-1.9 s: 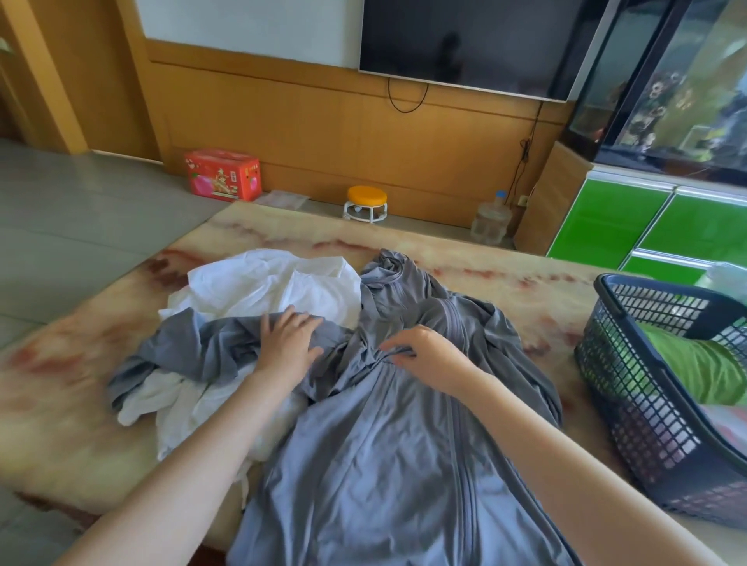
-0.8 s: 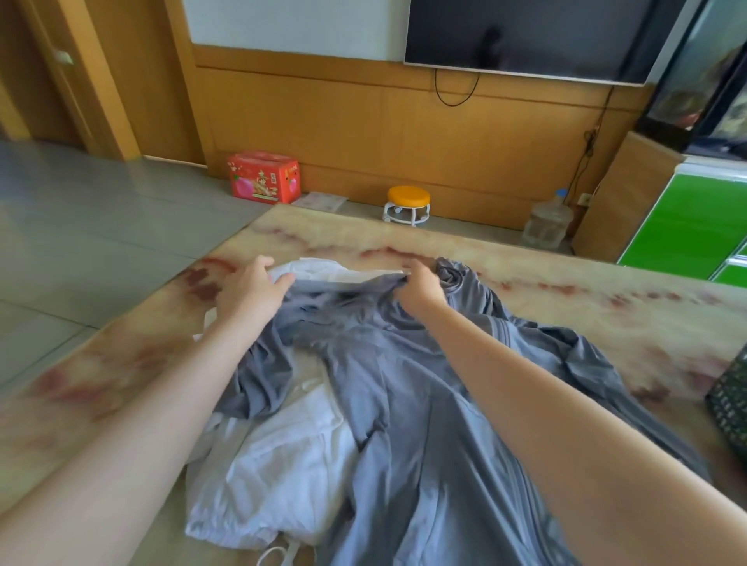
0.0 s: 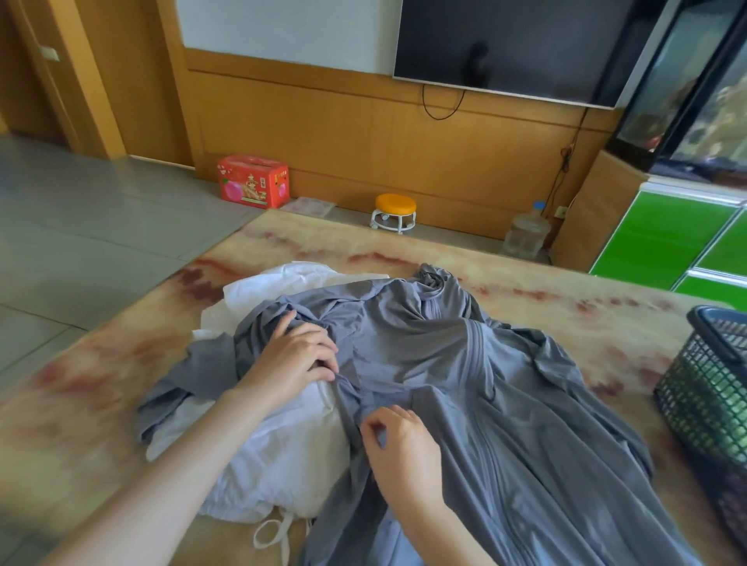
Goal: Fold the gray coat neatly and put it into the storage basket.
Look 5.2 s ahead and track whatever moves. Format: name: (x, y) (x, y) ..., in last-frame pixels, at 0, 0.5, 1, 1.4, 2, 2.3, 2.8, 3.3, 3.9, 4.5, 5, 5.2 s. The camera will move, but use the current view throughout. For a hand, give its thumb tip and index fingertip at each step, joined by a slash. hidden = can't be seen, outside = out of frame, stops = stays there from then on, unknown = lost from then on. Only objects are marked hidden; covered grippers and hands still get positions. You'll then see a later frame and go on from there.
gray zip-up hooded coat: (461, 420) (439, 424) (440, 422) (436, 407) (439, 396) (442, 393) (438, 396) (445, 400) (449, 401) (453, 405) stops
left hand: (336, 373)/(334, 373) (286, 350)/(294, 350) (383, 316)/(387, 310) (426, 312)/(407, 295) (422, 265)/(415, 273) (431, 276)/(415, 241) (451, 341)/(444, 317) (499, 397)/(481, 359) (502, 398)/(479, 355) (492, 392)/(477, 360) (558, 458)/(525, 407) (550, 490)/(516, 418)
right hand: (369, 420)/(369, 428) (300, 493)/(327, 441) (465, 358)/(463, 361) (485, 313)/(508, 326) (487, 289)/(495, 291) (479, 304)/(505, 281) (453, 339)/(462, 314) (558, 388)/(583, 403) (614, 357)/(609, 336) (585, 417)/(599, 446) (581, 426)/(607, 446) (583, 435)/(618, 447)

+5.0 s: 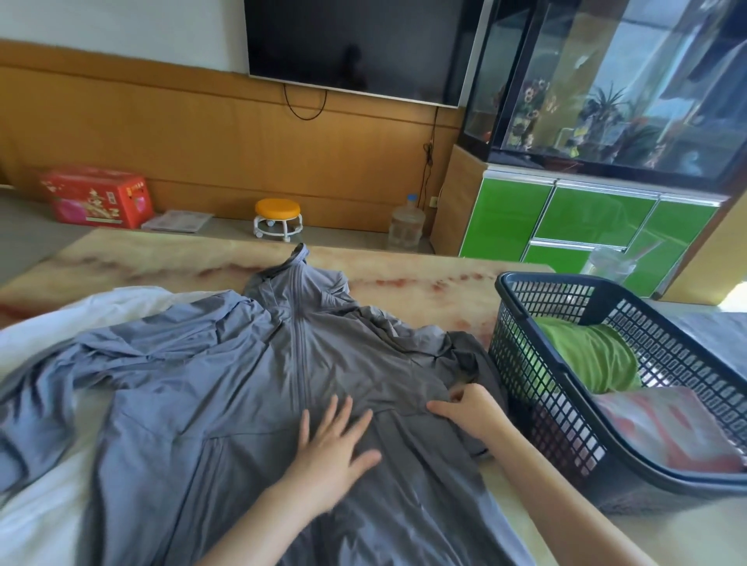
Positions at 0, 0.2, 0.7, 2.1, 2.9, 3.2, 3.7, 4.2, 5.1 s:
gray zip-up hooded coat: (303, 414) (302, 416) (303, 420) (306, 451) (305, 412) (304, 416) (304, 414) (307, 425) (305, 425)
left hand: (388, 443)/(372, 397) (372, 480)/(365, 411) (381, 459)/(361, 409) (389, 553)/(366, 515) (368, 388)/(353, 359) (363, 402)/(353, 362) (369, 403)/(353, 362) (369, 416)/(362, 374) (392, 460)/(393, 420)
right hand: (423, 402)/(446, 414) (427, 409)/(452, 414) (450, 405)/(466, 381) outside (408, 329)/(427, 313) (406, 327)/(414, 330) (426, 313)/(430, 307) (484, 442)/(471, 413) (442, 385)/(439, 376)

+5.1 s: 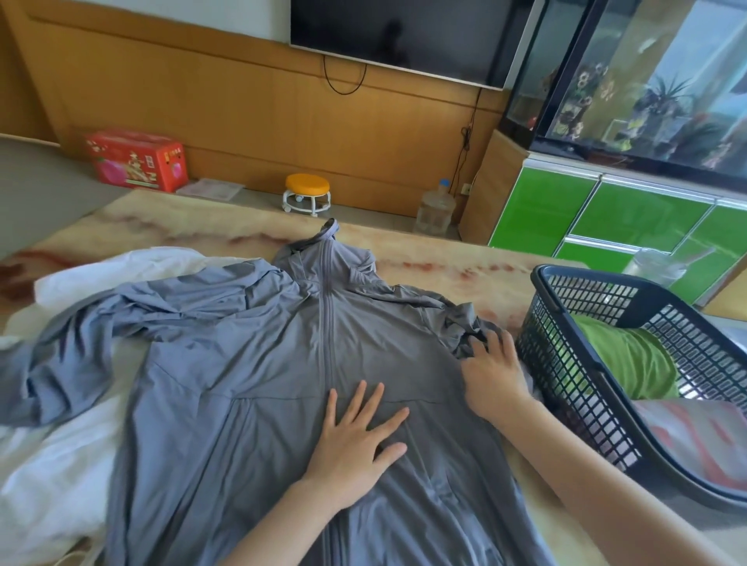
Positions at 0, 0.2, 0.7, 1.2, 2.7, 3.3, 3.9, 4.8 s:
gray zip-up hooded coat: (324, 397) (325, 399) (330, 385) (322, 365) (313, 376) (318, 392) (320, 391) (330, 388)
left hand: (409, 440)/(412, 402) (371, 386)/(370, 358) (326, 338)/(325, 309) (324, 329)/(328, 312) (250, 285)/(259, 299) (332, 368)/(330, 357) (327, 416)/(347, 404) (329, 356)/(333, 352)
right hand: (465, 373)/(462, 364) (392, 381)/(389, 354) (341, 332)/(339, 311) (341, 248)/(352, 237) (328, 444)/(335, 420) (353, 358)/(359, 348) (354, 430)/(360, 417) (359, 364)/(367, 367)

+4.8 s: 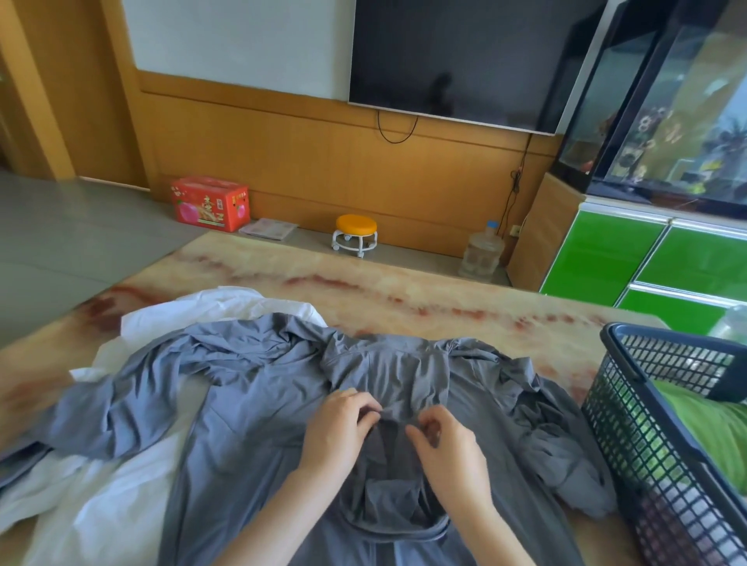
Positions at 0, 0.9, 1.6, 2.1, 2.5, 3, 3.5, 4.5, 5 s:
gray zip-up hooded coat: (379, 443) (376, 445) (366, 435) (352, 441) (348, 455) (338, 477) (372, 473) (391, 451) (390, 453)
left hand: (379, 408)/(384, 404) (335, 345)/(318, 324) (336, 336)/(333, 309) (305, 356)/(312, 336) (123, 444)/(112, 402) (183, 373)/(191, 380) (234, 384)/(246, 355) (326, 304)/(322, 297) (347, 430)/(318, 404)
right hand: (410, 419)/(419, 424) (431, 369)/(442, 351) (371, 382)/(383, 341) (340, 414)/(359, 375) (271, 435)/(268, 416) (211, 383)/(213, 371) (399, 332)/(385, 345) (439, 344)/(438, 339) (323, 345)/(325, 338)

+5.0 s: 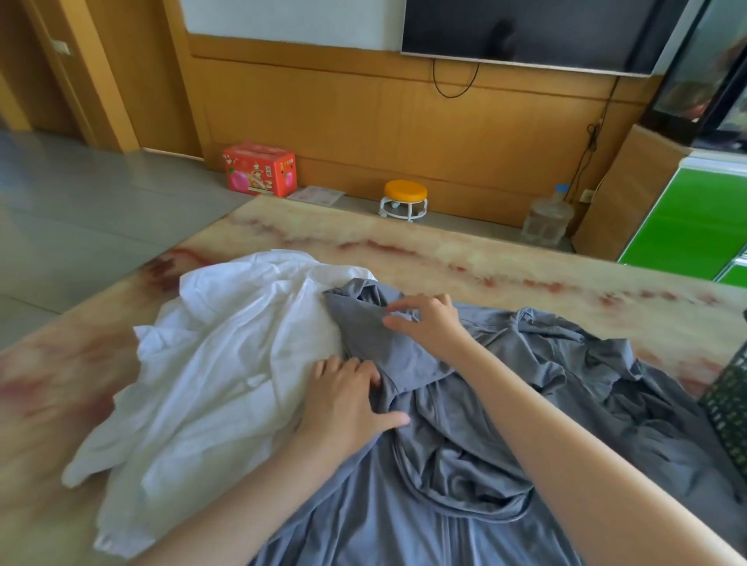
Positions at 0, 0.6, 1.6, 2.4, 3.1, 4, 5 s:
gray zip-up hooded coat: (461, 438) (426, 417) (423, 419) (454, 424) (454, 427) (446, 428) (441, 425)
left hand: (413, 409)/(379, 378) (279, 318)/(274, 321) (297, 387)/(309, 372) (396, 351)/(407, 342) (391, 321)/(404, 303) (387, 350)/(384, 306) (376, 359)/(367, 309)
right hand: (385, 315)/(385, 307) (331, 236)/(332, 234) (352, 288)/(350, 274) (550, 402)/(540, 387) (509, 375)/(513, 365) (517, 375)/(525, 363) (489, 307)/(499, 329)

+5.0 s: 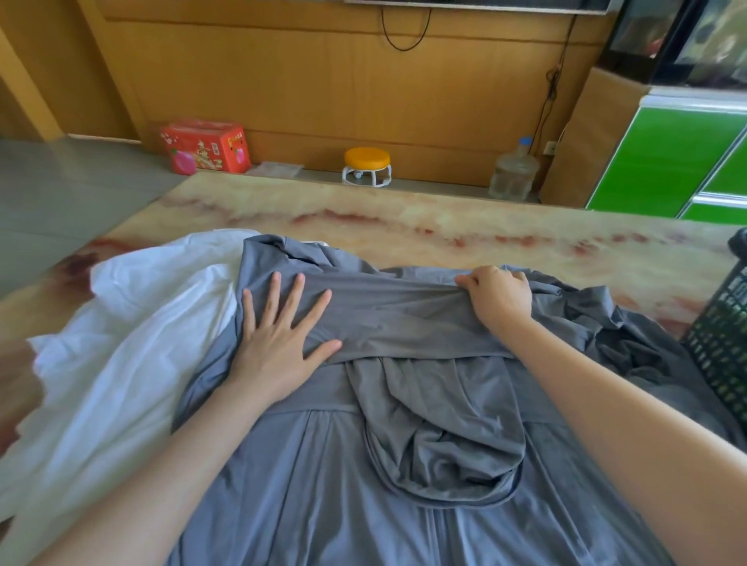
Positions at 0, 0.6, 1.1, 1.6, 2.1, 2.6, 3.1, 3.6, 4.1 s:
left hand: (339, 341)/(326, 285) (327, 299)/(306, 258) (316, 292)/(300, 258) (457, 356)/(442, 313) (452, 351)/(437, 322) (446, 353)/(443, 317) (451, 353)/(433, 304) (448, 352)/(437, 315) (443, 354)/(421, 305)
right hand: (461, 269)/(474, 291) (445, 275)/(446, 251) (407, 332)/(414, 293) (557, 357)/(580, 358) (622, 343)/(589, 328) (550, 281)/(550, 289) (502, 311)/(515, 309) (493, 313)/(527, 315) (491, 307)/(534, 308)

